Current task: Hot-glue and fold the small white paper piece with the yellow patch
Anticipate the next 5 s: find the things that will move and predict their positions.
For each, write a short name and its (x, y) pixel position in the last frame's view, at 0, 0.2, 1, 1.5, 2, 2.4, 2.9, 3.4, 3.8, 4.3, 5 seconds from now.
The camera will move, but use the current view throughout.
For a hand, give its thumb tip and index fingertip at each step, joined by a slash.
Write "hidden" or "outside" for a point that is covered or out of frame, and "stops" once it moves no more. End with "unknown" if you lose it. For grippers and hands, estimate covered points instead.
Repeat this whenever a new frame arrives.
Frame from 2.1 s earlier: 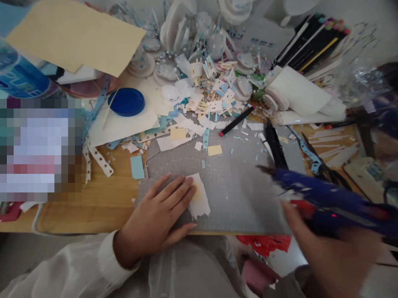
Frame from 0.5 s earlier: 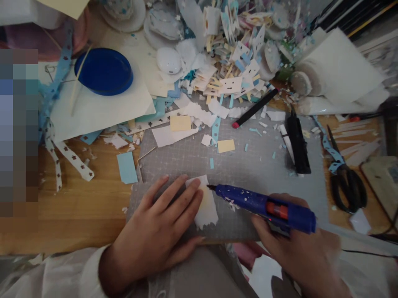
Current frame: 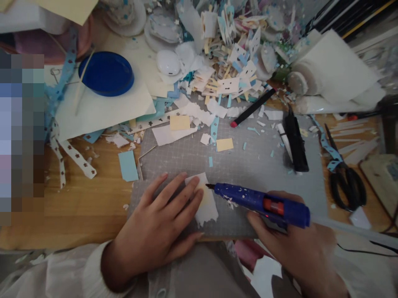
small white paper with yellow patch: (205, 199) (205, 199) (204, 200) (204, 200) (204, 203) (202, 203) (200, 201) (210, 212) (221, 193) (216, 202) (213, 211)
blue hot glue gun: (266, 205) (263, 203) (266, 220) (273, 243) (366, 214) (362, 201) (317, 201) (317, 195) stops
left hand: (202, 231)/(204, 194) (202, 231)/(204, 194) (202, 229)/(205, 194) (198, 226)/(206, 195) (194, 223)/(203, 196) (193, 191)/(191, 168) (178, 183)/(189, 165) (196, 210)/(204, 191) (198, 174)/(211, 159) (209, 190)/(204, 187) (213, 203)/(204, 193)
right hand: (253, 207)/(262, 198) (251, 206)/(259, 199) (261, 219)/(265, 212) (267, 239)/(269, 229) (307, 203)/(323, 201) (314, 194)/(323, 191) (297, 202)/(310, 190) unknown

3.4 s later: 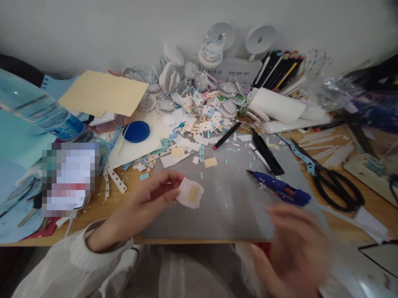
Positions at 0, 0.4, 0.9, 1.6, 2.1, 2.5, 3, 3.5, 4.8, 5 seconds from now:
small white paper with yellow patch: (190, 194) (197, 184) (197, 192) (195, 197) (194, 195) (191, 193) (191, 192) (186, 189) (187, 191) (183, 192)
left hand: (182, 191)/(187, 183) (181, 171)/(189, 165) (193, 186)/(191, 185) (193, 191)/(189, 187) (191, 188)/(188, 185) (189, 186)/(188, 183) (193, 186)/(190, 186) (192, 182)/(188, 185) (194, 187)/(191, 185) (195, 184)/(192, 187)

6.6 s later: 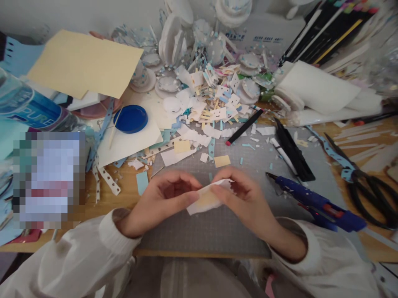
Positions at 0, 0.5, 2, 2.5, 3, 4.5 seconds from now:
small white paper with yellow patch: (208, 197) (192, 225) (181, 206) (197, 216) (200, 210) (187, 198)
blue hot glue gun: (317, 204) (317, 204) (317, 207) (397, 245) (387, 252) (248, 217)
left hand: (202, 193)/(200, 189) (190, 217)/(184, 217) (187, 231)/(191, 211) (188, 256)/(195, 236) (198, 260)/(205, 233) (190, 238)/(193, 207)
right hand: (212, 185)/(216, 188) (253, 238)/(248, 234) (298, 214)/(303, 208) (330, 226)/(350, 245) (328, 229)/(352, 260) (240, 215)/(246, 213)

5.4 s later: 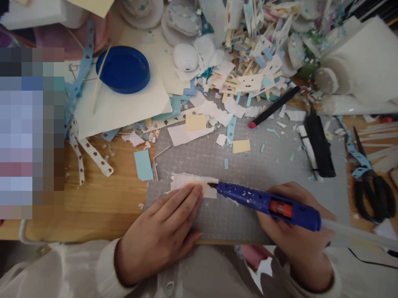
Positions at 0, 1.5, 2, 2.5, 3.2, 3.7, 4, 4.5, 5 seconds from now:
small white paper with yellow patch: (195, 185) (214, 193) (220, 197) (227, 204) (212, 203) (214, 204) (211, 198) (209, 197) (218, 202)
blue hot glue gun: (271, 206) (363, 207) stops
left hand: (200, 227)/(202, 196) (218, 202)/(205, 197) (240, 213)/(217, 189) (237, 219)/(221, 203) (233, 216)/(225, 201) (230, 199)/(222, 202) (227, 192)/(222, 193) (224, 196)/(223, 198) (233, 199)/(223, 198)

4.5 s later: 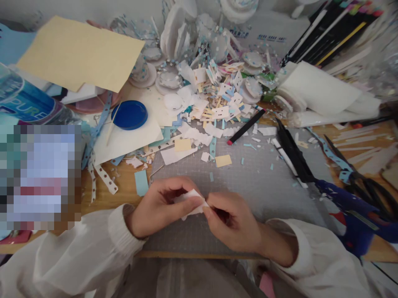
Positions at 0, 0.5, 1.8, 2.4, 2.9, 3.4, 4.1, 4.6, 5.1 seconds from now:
small white paper with yellow patch: (191, 204) (196, 206) (189, 256) (188, 215) (193, 205) (193, 201) stops
blue hot glue gun: (354, 210) (354, 210) (354, 210) (354, 210) (356, 213) (337, 249) (261, 236) (258, 230) (252, 215)
left hand: (201, 202)/(201, 204) (203, 201)/(200, 202) (176, 254)/(175, 236) (184, 215)/(189, 192) (187, 248)/(197, 226) (190, 241)/(196, 219) (188, 235)/(195, 218) stops
right hand: (204, 208)/(224, 222) (206, 206)/(213, 214) (209, 260)/(213, 237) (285, 248)/(284, 252) (330, 217)/(345, 227) (284, 238)/(301, 240) (248, 231)/(251, 227) (250, 224)/(250, 221) (247, 211)/(246, 208)

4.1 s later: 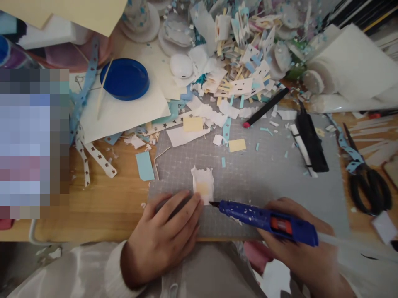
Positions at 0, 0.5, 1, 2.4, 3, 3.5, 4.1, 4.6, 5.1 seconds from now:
small white paper with yellow patch: (203, 185) (203, 185) (202, 186) (204, 192) (202, 199) (217, 188) (220, 187) (221, 188) (224, 196)
blue hot glue gun: (271, 222) (269, 216) (264, 202) (304, 171) (307, 176) stops
left hand: (197, 222)/(205, 205) (196, 220)/(205, 204) (194, 221)/(204, 205) (194, 201)/(208, 169) (198, 193)/(196, 188) (217, 183)/(198, 168) (227, 186)/(218, 173) (230, 211)/(231, 215) (235, 221)/(249, 225)
right hand: (259, 217)/(263, 213) (262, 211)/(264, 209) (261, 199)/(261, 196) (322, 188)/(324, 171) (323, 221)/(356, 236) (235, 188)/(226, 181) (236, 194)/(235, 197) (238, 200)/(232, 211) (237, 214)/(226, 221)

